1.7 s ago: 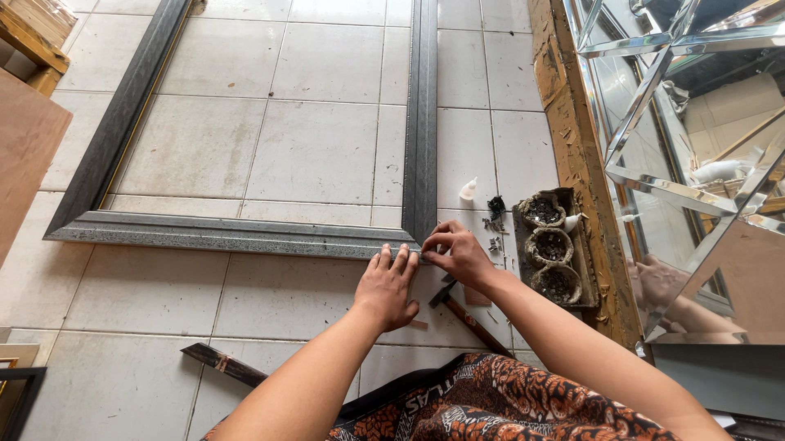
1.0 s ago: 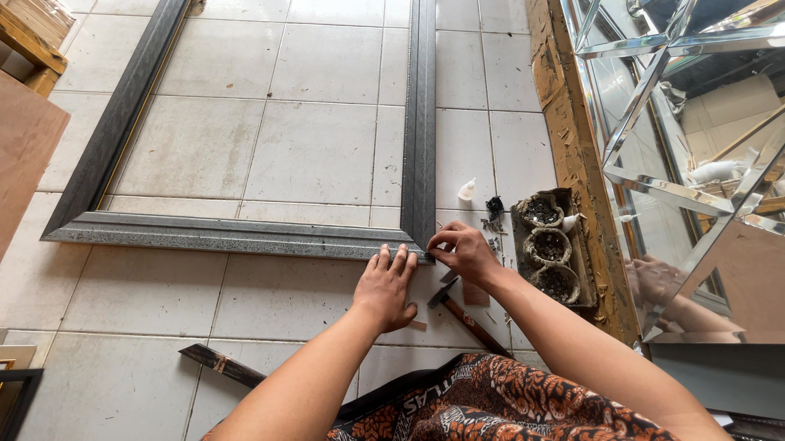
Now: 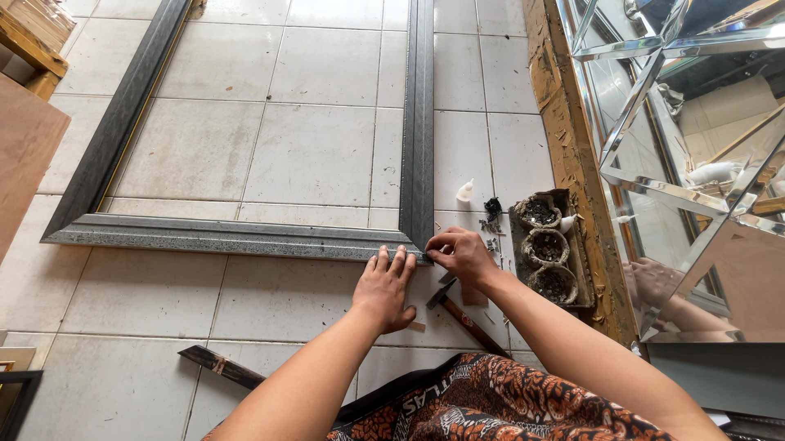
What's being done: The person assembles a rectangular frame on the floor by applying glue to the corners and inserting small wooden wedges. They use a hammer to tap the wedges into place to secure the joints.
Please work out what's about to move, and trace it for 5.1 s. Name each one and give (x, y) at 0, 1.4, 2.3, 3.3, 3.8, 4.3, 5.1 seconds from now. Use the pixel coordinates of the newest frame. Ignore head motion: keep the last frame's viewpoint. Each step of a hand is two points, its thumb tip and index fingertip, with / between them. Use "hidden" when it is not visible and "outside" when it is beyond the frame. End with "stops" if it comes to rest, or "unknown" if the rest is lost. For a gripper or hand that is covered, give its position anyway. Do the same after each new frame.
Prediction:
left hand: (414, 312)/(412, 257) (410, 309)/(409, 257) (400, 301)/(406, 258) (405, 295)/(416, 258) stops
right hand: (428, 253)/(425, 246) (418, 256)/(412, 251) (417, 254)/(415, 253) (431, 252)/(423, 249) (427, 252)/(417, 224) (427, 255)/(417, 233) (427, 255)/(417, 234)

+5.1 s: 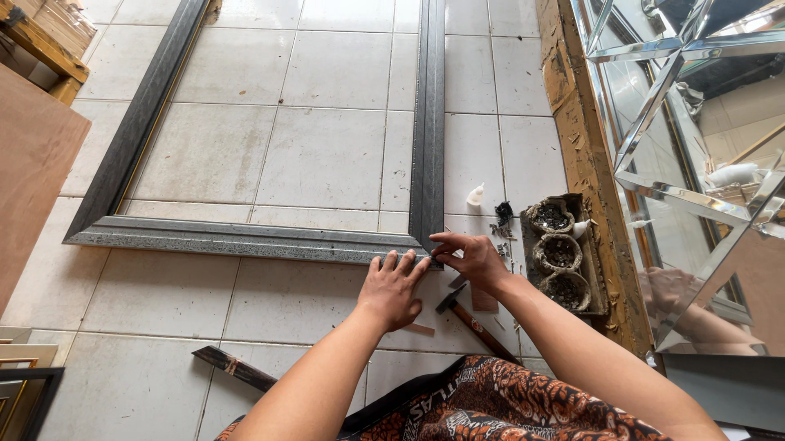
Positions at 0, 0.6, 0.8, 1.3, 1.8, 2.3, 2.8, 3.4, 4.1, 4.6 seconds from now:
hammer with wooden handle: (472, 323) (472, 323) (472, 323) (472, 323) (472, 323) (472, 323) (472, 323) (497, 306) (479, 274) (468, 284)
right hand: (438, 259)/(428, 237) (437, 257)/(429, 240) (436, 257)/(430, 241) (435, 258)/(429, 240) (436, 258)/(430, 239) (435, 258)/(430, 240) (452, 258)/(461, 262) (455, 284)/(468, 287) (464, 262)/(458, 231) (456, 274)/(445, 247)

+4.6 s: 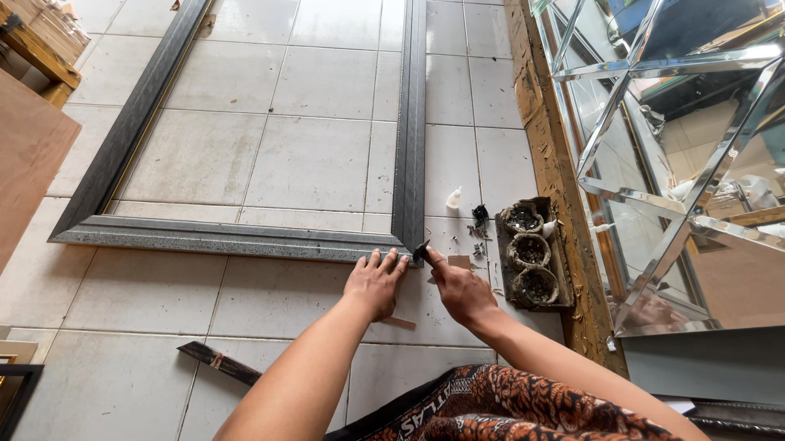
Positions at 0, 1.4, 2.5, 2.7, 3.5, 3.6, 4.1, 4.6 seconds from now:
hammer with wooden handle: (446, 278) (438, 257) (430, 252) (432, 257) (436, 249) (435, 256) stops
left hand: (389, 300)/(404, 259) (380, 282)/(392, 245) stops
right hand: (435, 270)/(426, 245) (430, 255)/(422, 228) (419, 248)/(408, 221) (422, 252)/(412, 228) (429, 245)/(420, 220) (429, 253)/(418, 229) stops

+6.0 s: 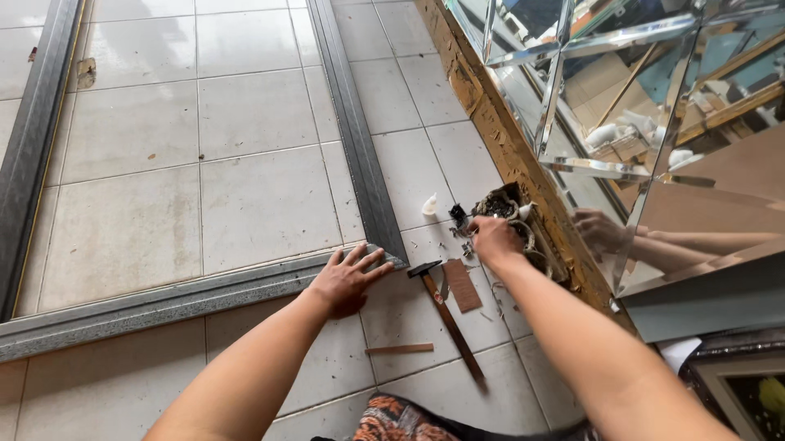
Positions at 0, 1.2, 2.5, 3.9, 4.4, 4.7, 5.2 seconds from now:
hammer with wooden handle: (450, 321) (450, 321) (450, 321) (450, 321) (450, 321) (450, 321) (449, 295)
right hand: (475, 238)/(468, 236) (462, 250)/(459, 240) (402, 259)/(388, 234) (404, 258)/(386, 245) (403, 260)/(387, 244) (405, 256)/(396, 240) (431, 298)/(439, 293)

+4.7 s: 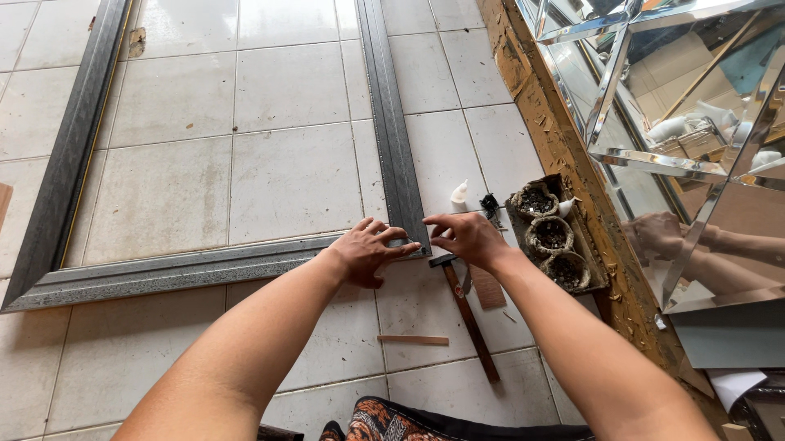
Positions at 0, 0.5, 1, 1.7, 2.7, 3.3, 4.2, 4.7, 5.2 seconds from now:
hammer with wooden handle: (467, 315) (474, 286) (455, 274) (463, 267) (461, 265) (460, 263) (449, 275) (451, 268) (432, 315)
left hand: (379, 282)/(417, 245) (383, 283)/(416, 252) (383, 286)/(415, 254) (385, 288)/(413, 254) (384, 286)/(408, 253) (384, 286)/(408, 254) (383, 287)/(408, 255) (381, 284)/(406, 254) (408, 263)/(424, 233)
right hand: (432, 241)/(423, 224) (455, 288)/(464, 284) (447, 273)/(438, 242) (453, 266)/(453, 231) (450, 264)/(453, 228) (447, 260)/(452, 224) (440, 275)/(430, 242) (440, 270)/(433, 236) (443, 286)/(463, 274)

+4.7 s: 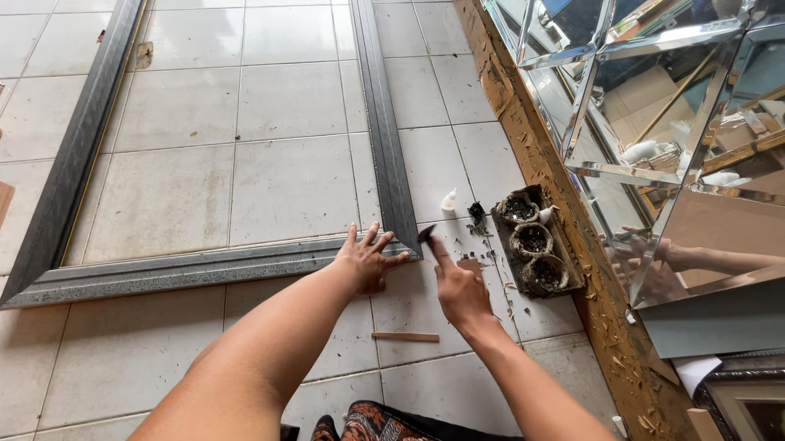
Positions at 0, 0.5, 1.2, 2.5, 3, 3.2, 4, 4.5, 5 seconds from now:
hammer with wooden handle: (446, 266) (428, 312) (430, 311) (435, 312) (431, 310) (440, 312) (480, 322) stops
small white glue bottle: (449, 202) (449, 202) (449, 202) (449, 202) (449, 202) (449, 202) (449, 202) (449, 196) (444, 255)
left hand: (380, 283)/(403, 256) (405, 264)/(420, 237) (406, 262)/(420, 245) (406, 261)/(417, 248) (406, 261)/(417, 248) (408, 260)/(416, 247) (410, 265)/(416, 234) (379, 285)/(383, 243) (379, 284)/(381, 245)
right hand: (436, 268)/(430, 237) (438, 286)/(456, 276) (437, 282)/(452, 268) (433, 283)/(436, 271) (431, 282)/(446, 265) (434, 282)/(446, 266) (466, 234)/(469, 230) (437, 197)/(437, 196) (447, 267)/(444, 261)

